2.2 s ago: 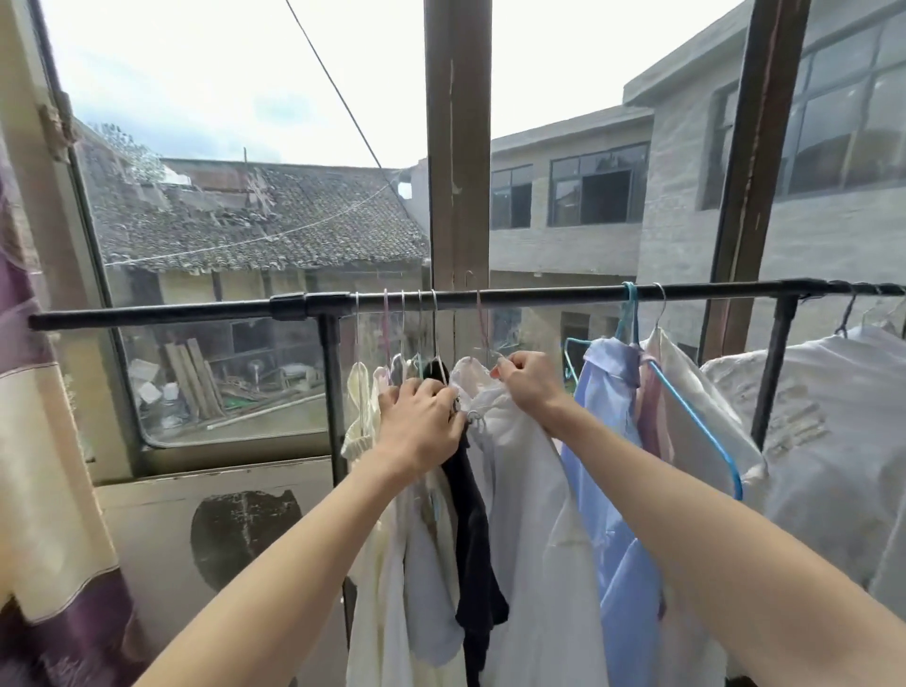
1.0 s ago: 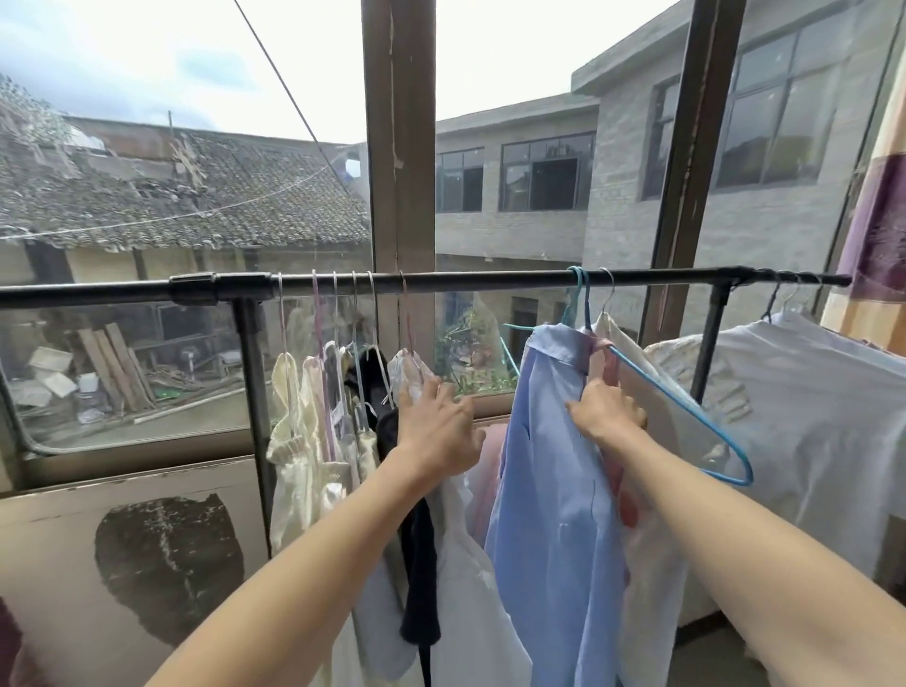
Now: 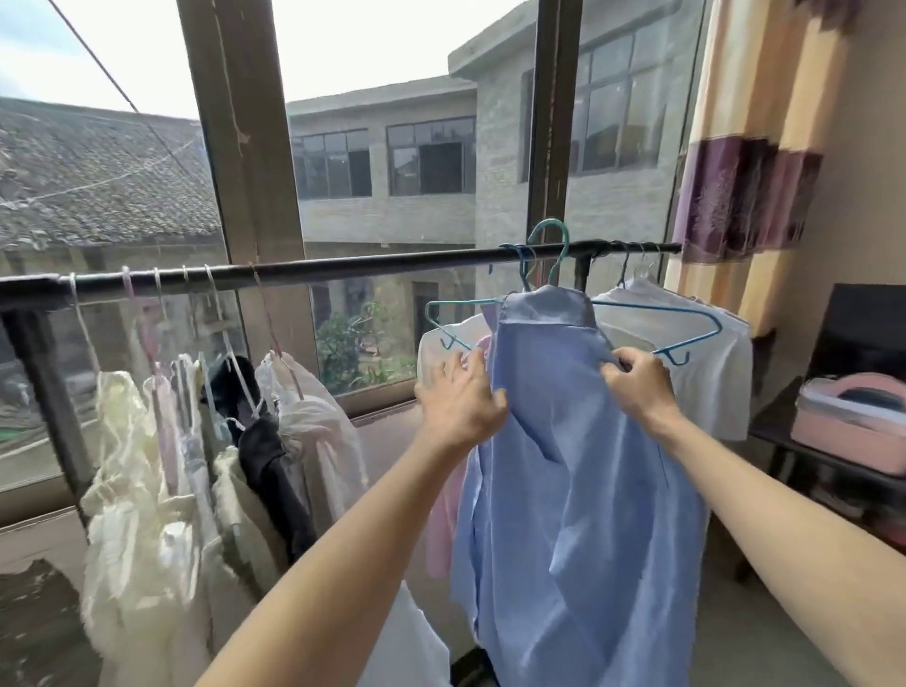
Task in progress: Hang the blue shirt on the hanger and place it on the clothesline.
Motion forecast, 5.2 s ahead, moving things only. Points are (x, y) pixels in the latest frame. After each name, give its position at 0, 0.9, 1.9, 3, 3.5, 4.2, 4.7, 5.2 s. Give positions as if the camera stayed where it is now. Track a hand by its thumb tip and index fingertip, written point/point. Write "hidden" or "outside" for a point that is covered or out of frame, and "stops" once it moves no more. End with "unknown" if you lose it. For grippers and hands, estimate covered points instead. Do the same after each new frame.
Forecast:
blue shirt: (580, 496) outside outside outside outside outside outside outside
teal plastic hanger: (545, 295) (722, 554) (885, 673) (799, 637) (802, 648) (763, 579) (742, 550) (821, 643)
left hand: (499, 385)/(479, 348) (706, 540)/(692, 541) (732, 567)/(745, 573) (661, 525)/(688, 527) (709, 550)/(706, 563) (638, 556)/(620, 552) (599, 583)/(607, 585) (605, 665)/(580, 566)
right hand: (604, 364)/(609, 381) (756, 512)/(767, 505) (856, 509)/(819, 518) (832, 524)/(829, 540) (832, 517)/(816, 521) (778, 569)/(806, 580) (743, 551)/(760, 570) (775, 634)/(766, 637)

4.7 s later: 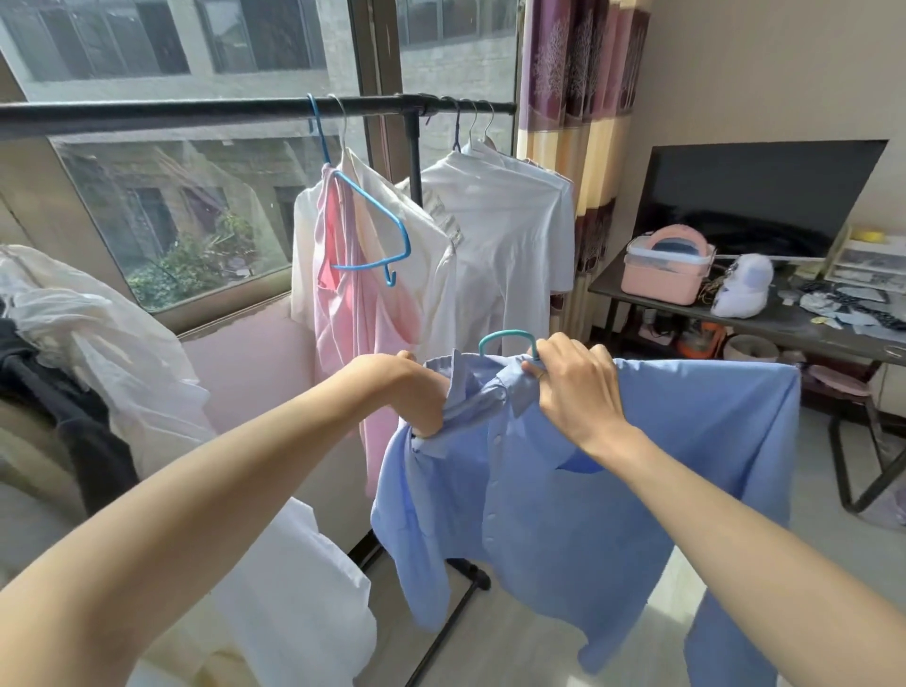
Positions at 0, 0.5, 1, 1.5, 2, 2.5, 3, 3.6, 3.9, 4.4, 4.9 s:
blue shirt: (566, 496) (522, 552) (512, 555) (522, 515) (525, 543) (542, 550) (500, 554) (494, 528) (501, 517) (540, 523) (559, 510)
teal plastic hanger: (521, 351) (582, 407) (641, 425) (653, 397) (591, 397) (555, 385) (518, 384) (511, 373) (531, 383) (599, 349) (637, 343)
left hand: (424, 412)/(426, 410) (442, 475)/(417, 407) (377, 453)/(393, 452) (388, 362)/(393, 364) (466, 414)/(471, 401) (526, 449)/(499, 457) (484, 399)/(487, 423) (472, 379)/(475, 388) (497, 391)/(497, 397) (407, 403)/(396, 372) (390, 386)/(399, 353)
right hand: (532, 357)/(546, 370) (560, 416)/(559, 421) (613, 430)/(603, 444) (622, 401)/(611, 402) (567, 402)/(554, 410) (538, 397)/(527, 393) (594, 415)/(583, 417) (604, 418)/(585, 380) (512, 359)/(514, 385) (597, 317)/(591, 340) (635, 312)/(628, 335)

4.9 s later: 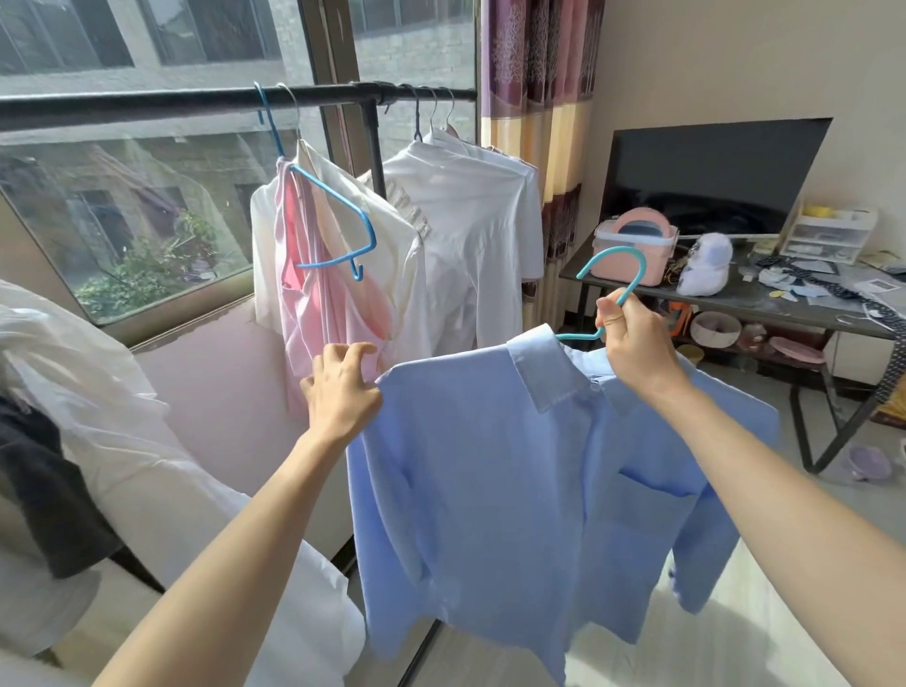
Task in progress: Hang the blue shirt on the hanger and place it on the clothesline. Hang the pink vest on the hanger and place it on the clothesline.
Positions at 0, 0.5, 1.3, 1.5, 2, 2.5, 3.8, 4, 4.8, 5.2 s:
blue shirt: (538, 496) (527, 497) (470, 484) (465, 482) (463, 490) (465, 507) (144, 388) (121, 395) stops
teal plastic hanger: (606, 326) (541, 334) (411, 306) (407, 311) (424, 322) (441, 346) outside outside stops
pink vest: (323, 290) (323, 290) (323, 290) (323, 290) (323, 290) (323, 290) (323, 290) (323, 290) (321, 276) (342, 229)
blue hanger: (328, 212) (328, 212) (328, 212) (328, 212) (328, 212) (328, 212) (328, 212) (328, 212) (363, 203) (377, 174)
left hand: (363, 384)/(371, 349) (514, 352)/(508, 356) (388, 330)/(388, 323) (383, 335)/(383, 329) (392, 338)/(396, 331) (414, 364)/(413, 343) outside outside (160, 141)/(106, 65) (238, 152)/(191, 90)
right hand: (602, 295)/(597, 318) (533, 303)/(528, 307) (600, 345)/(597, 347) (602, 345)/(595, 349) (613, 384)/(609, 380) (438, 347)/(442, 364) outside outside/(8, 227) (363, 159)/(362, 161) (363, 130)/(357, 144)

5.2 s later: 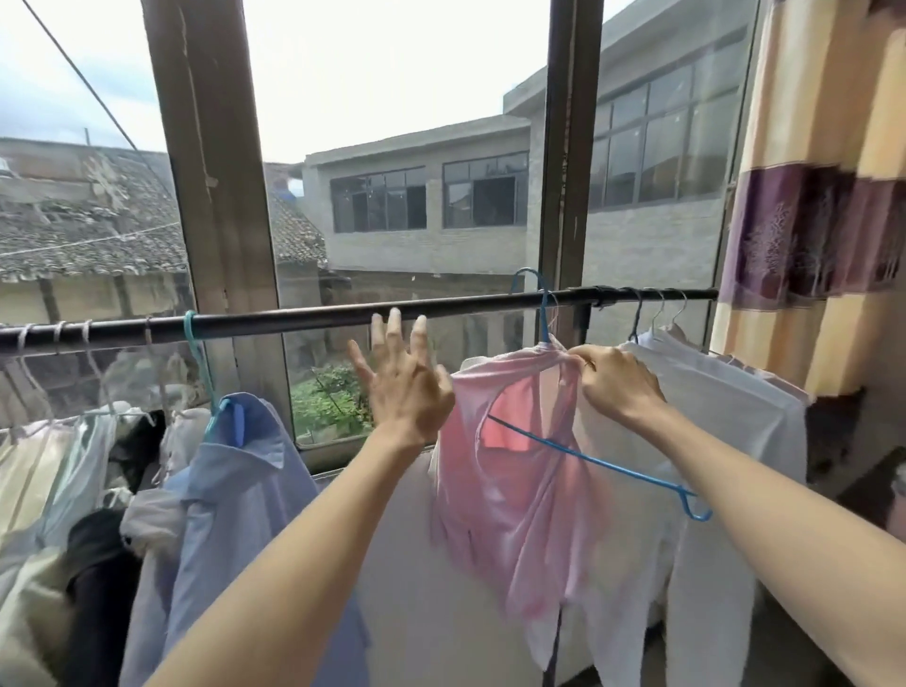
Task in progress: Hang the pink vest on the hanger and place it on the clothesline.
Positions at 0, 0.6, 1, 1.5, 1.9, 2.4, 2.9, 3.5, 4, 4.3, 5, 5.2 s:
pink vest: (512, 482) outside outside outside outside outside outside outside outside outside outside outside
blue hanger: (573, 418) (734, 680) outside (733, 596) (834, 594) outside outside outside (665, 684) (669, 675) (624, 597) (626, 608)
left hand: (439, 363)/(419, 309) (572, 613)/(564, 628) outside outside outside (614, 652)/(582, 644) (521, 606)/(509, 606) (502, 608)/(499, 611) (574, 646)/(590, 647) (554, 629)/(541, 605) (525, 557)/(511, 587) (527, 572)/(517, 589)
right hand: (570, 352)/(561, 361) (662, 590)/(689, 602) (718, 609)/(708, 617) (801, 593)/(751, 570) (819, 586)/(797, 600) (829, 640)/(861, 666) (769, 630)/(770, 635) (746, 633)/(740, 653) (689, 619)/(676, 628) (715, 606)/(698, 618) outside/(810, 653) (806, 678)/(775, 632)

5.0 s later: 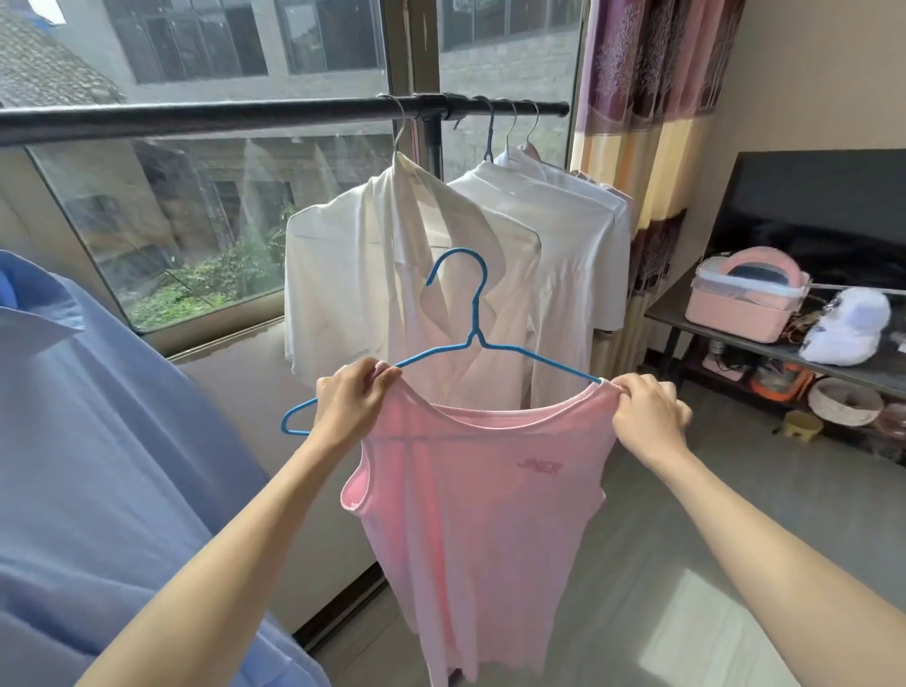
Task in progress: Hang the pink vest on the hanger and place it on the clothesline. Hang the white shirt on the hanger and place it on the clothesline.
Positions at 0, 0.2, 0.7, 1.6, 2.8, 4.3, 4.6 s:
pink vest: (478, 524) (467, 513) (487, 514) (441, 500) (225, 431) (131, 470) (131, 470)
blue hanger: (474, 375) (475, 382) (489, 386) (442, 340) (59, 296) (78, 508) (78, 508)
white lapel shirt: (411, 283) (411, 283) (411, 283) (411, 283) (411, 283) (401, 253) (416, 331)
silver wire hanger: (396, 144) (396, 144) (396, 144) (396, 144) (396, 144) (377, 123) (401, 221)
left hand: (389, 366)/(376, 391) (392, 379)/(384, 393) (359, 393)/(359, 392) (306, 429)/(289, 407) outside (306, 183)/(278, 103) (396, 282)/(365, 247)
right hand: (630, 398)/(610, 385) (604, 399)/(588, 377) (515, 354)/(511, 355) (466, 318)/(459, 319) (61, 250)/(58, 248) (429, 171)/(426, 181) (450, 266)/(445, 275)

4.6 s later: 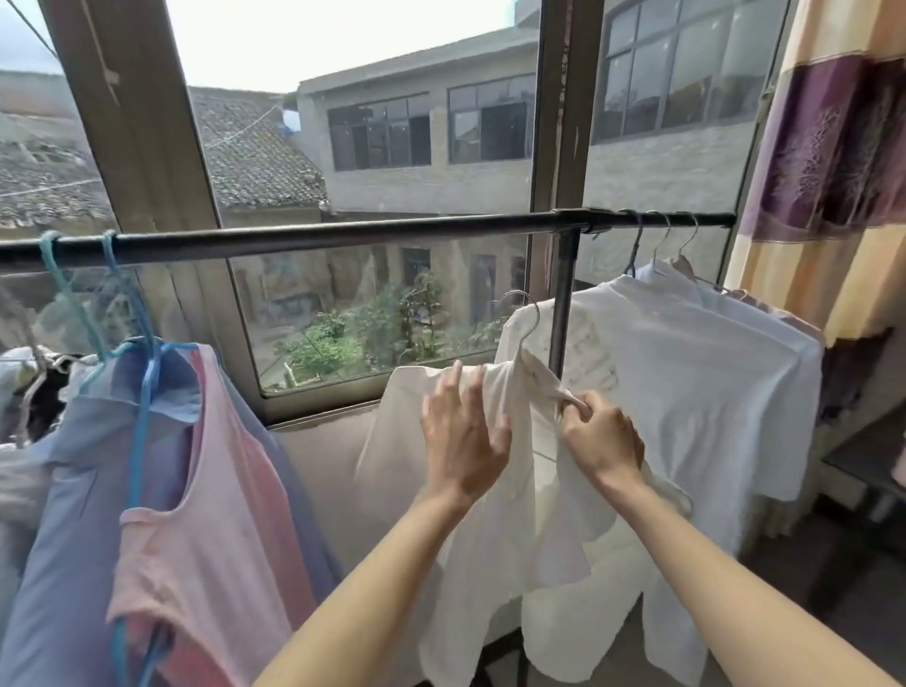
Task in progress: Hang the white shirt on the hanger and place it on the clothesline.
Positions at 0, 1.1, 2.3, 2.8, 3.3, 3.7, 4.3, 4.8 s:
white lapel shirt: (517, 503) outside outside outside outside outside outside outside
silver wire hanger: (522, 344) (577, 556) (571, 631) (570, 648) (565, 567) (577, 551) (586, 537) (558, 585)
left hand: (505, 414)/(478, 368) (473, 535)/(462, 511) (456, 526)/(468, 527) (449, 529)/(467, 529) (437, 536)/(452, 540) (539, 575)/(515, 513) (559, 548)/(541, 582) (526, 570)/(497, 604)
right hand: (570, 404)/(564, 412) (653, 577)/(663, 599) (632, 618)/(640, 638) (636, 599)/(657, 635) (625, 555)/(635, 562) (633, 559)/(636, 590) (638, 607)/(675, 554) (700, 531)/(690, 524)

